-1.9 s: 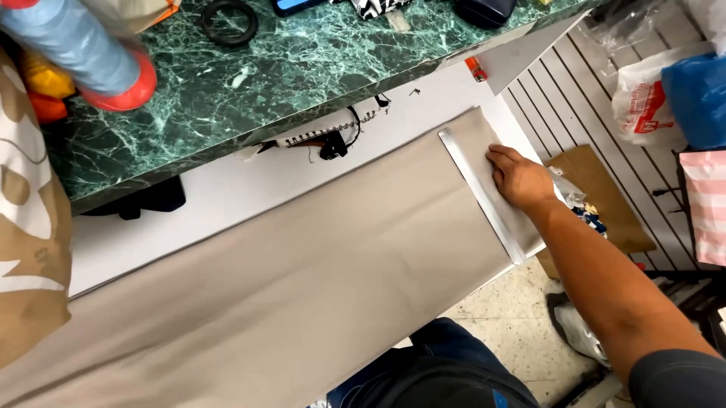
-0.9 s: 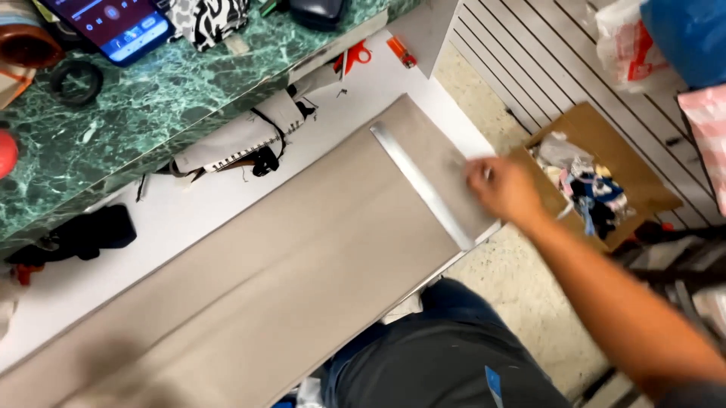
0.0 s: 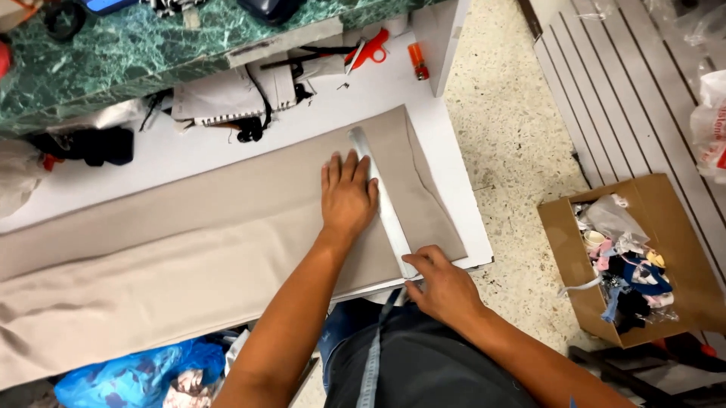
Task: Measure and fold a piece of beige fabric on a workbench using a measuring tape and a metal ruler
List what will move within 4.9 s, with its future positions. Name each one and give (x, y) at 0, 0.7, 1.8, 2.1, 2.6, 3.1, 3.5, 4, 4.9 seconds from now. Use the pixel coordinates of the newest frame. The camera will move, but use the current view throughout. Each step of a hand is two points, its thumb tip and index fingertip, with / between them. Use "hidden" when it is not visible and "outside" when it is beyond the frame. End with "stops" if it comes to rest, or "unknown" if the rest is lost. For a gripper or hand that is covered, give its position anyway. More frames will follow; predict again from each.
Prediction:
left hand: (375, 182)/(366, 159) (375, 177)/(368, 154) (375, 176)/(368, 153) (376, 180)/(369, 154) (394, 226)/(366, 157) (392, 230)/(364, 159) unknown
right hand: (411, 286)/(406, 261) (422, 281)/(429, 258) (413, 280)/(413, 266) (413, 278)/(416, 264) (417, 277)/(427, 260) (417, 284)/(421, 269) (431, 288)/(418, 274) (434, 281)/(426, 267) (441, 264)/(440, 240)

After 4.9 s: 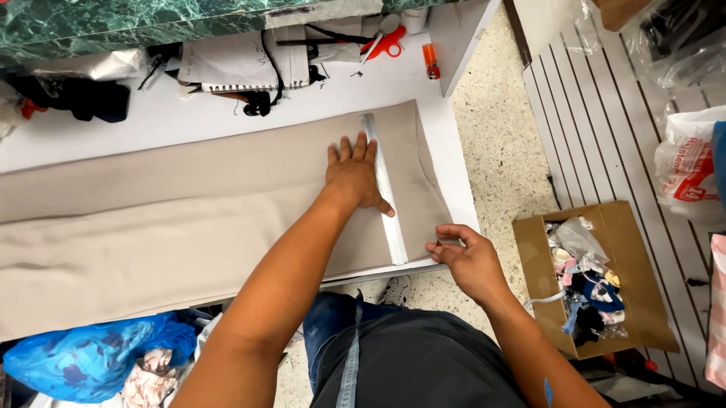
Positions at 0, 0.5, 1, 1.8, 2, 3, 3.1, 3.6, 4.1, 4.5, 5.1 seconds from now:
blue measuring tape: (352, 360) (352, 360) (352, 360) (530, 248) (510, 267) (591, 279) (584, 269) (569, 255) stops
left hand: (392, 217)/(372, 145) (393, 219)/(371, 146) (340, 282)/(352, 231) (407, 309)/(405, 309) (508, 278)/(502, 273) (506, 271)/(485, 289) (471, 265)/(452, 278) (471, 263)/(456, 242) (465, 264)/(447, 242) (465, 261)/(448, 240) (458, 266)/(447, 242)
right hand: (438, 252)/(438, 230) (439, 255)/(436, 235) (468, 231)/(461, 221) (560, 240)/(570, 238) (518, 262)/(514, 256) (509, 279)/(468, 264) (487, 261)/(483, 266) (468, 234)/(482, 246) (475, 237)/(484, 251) stops

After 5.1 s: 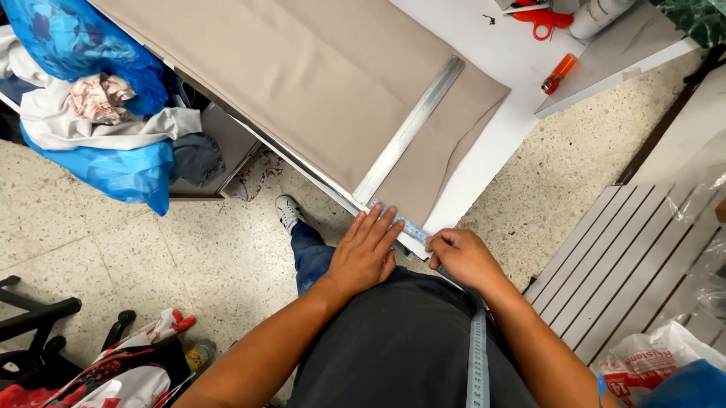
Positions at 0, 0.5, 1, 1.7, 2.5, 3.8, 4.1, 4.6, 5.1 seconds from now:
blue measuring tape: (478, 322) (474, 318) (467, 306) (450, 302) (457, 301) (452, 304) (406, 327) stops
left hand: (393, 248)/(404, 221) (387, 248)/(404, 223) (386, 248)/(403, 224) (385, 248)/(402, 223) (387, 247)/(403, 223) (384, 240)/(394, 218) (368, 206)/(366, 195) (370, 205)/(370, 196) (379, 213)/(369, 196)
right hand: (429, 242)/(426, 257) (431, 249)/(428, 262) (384, 191)/(385, 165) (376, 189)/(372, 177) (373, 188)/(374, 171) (371, 189)/(378, 167) (373, 188)/(378, 165) (392, 196)/(375, 191) (382, 203)/(371, 199)

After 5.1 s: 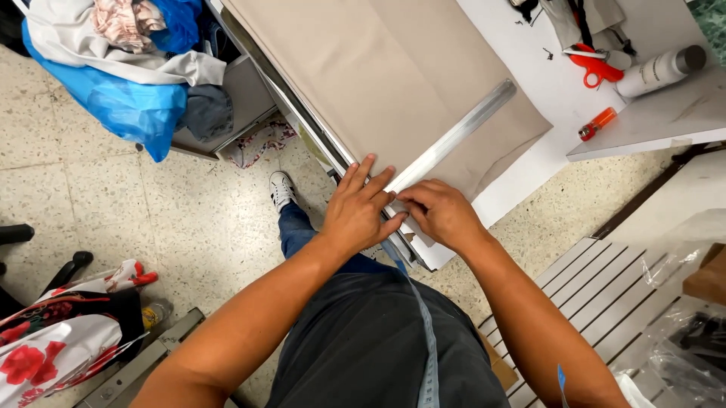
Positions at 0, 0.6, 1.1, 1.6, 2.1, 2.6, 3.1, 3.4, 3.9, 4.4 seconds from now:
left hand: (401, 213)/(395, 194) (405, 214)/(394, 193) (405, 214)/(395, 194) (405, 214)/(394, 192) (403, 214)/(394, 194) (402, 214)/(392, 194) (404, 214)/(393, 193) (395, 209)/(392, 195) (402, 205)/(400, 191) (428, 160)/(471, 114)
right hand: (407, 205)/(398, 198) (408, 199)/(403, 188) (409, 194)/(406, 192) (410, 190)/(403, 190) (403, 201)/(396, 202) (403, 203)/(402, 208) (427, 189)/(421, 185) (455, 225)/(451, 222) (429, 174)/(439, 149) (433, 161)/(447, 138)

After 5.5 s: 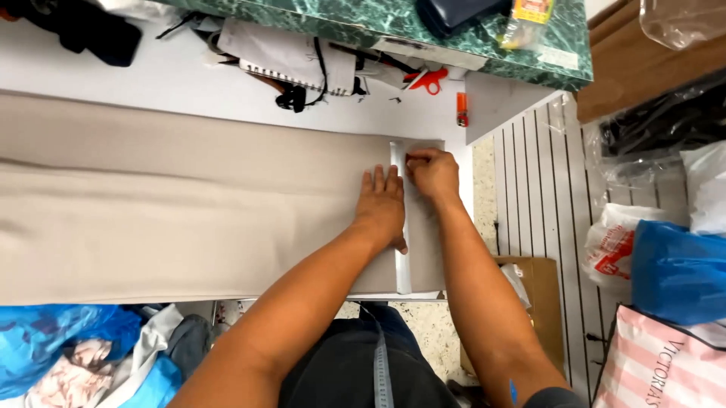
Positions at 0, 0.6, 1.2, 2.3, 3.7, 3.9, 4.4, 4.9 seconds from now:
beige fabric: (221, 210) (221, 210) (221, 210) (221, 210) (238, 214) (234, 212) (224, 210) (213, 211)
left hand: (404, 253)/(397, 181) (402, 253)/(395, 179) (398, 248)/(397, 180) (403, 254)/(397, 180) (393, 243)/(395, 178) (378, 229)/(385, 183) (380, 224)/(395, 177) (389, 225)/(400, 170)
right hand: (410, 166)/(408, 157) (409, 166)/(406, 158) (415, 225)/(415, 215) (412, 256)/(413, 246) (405, 293)/(405, 289) (428, 251)/(420, 239) (411, 221)/(401, 201) (400, 221)/(406, 214)

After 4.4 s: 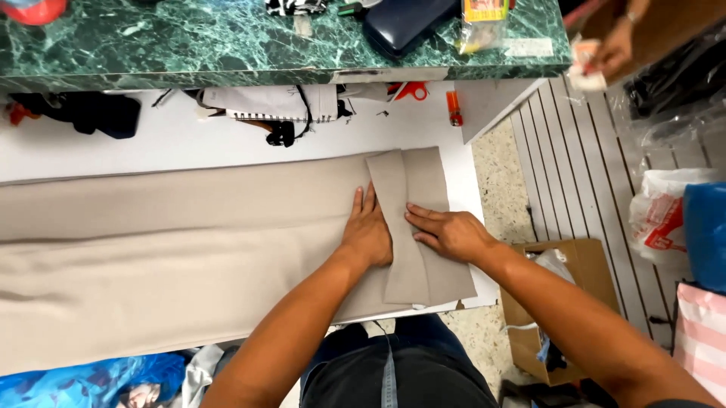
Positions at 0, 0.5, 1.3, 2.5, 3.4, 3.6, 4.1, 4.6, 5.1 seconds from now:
beige fabric: (238, 252) (230, 254) stops
left hand: (387, 243)/(395, 193) (394, 244)/(398, 187) (437, 275)/(446, 188) (414, 260)/(395, 182) stops
right hand: (419, 235)/(406, 216) (409, 236)/(414, 228) (415, 236)/(415, 223) (427, 195)/(420, 179) (410, 186)/(409, 176) (408, 185)/(410, 175) (413, 170)/(412, 166) (404, 163)/(405, 161) (424, 192)/(422, 182)

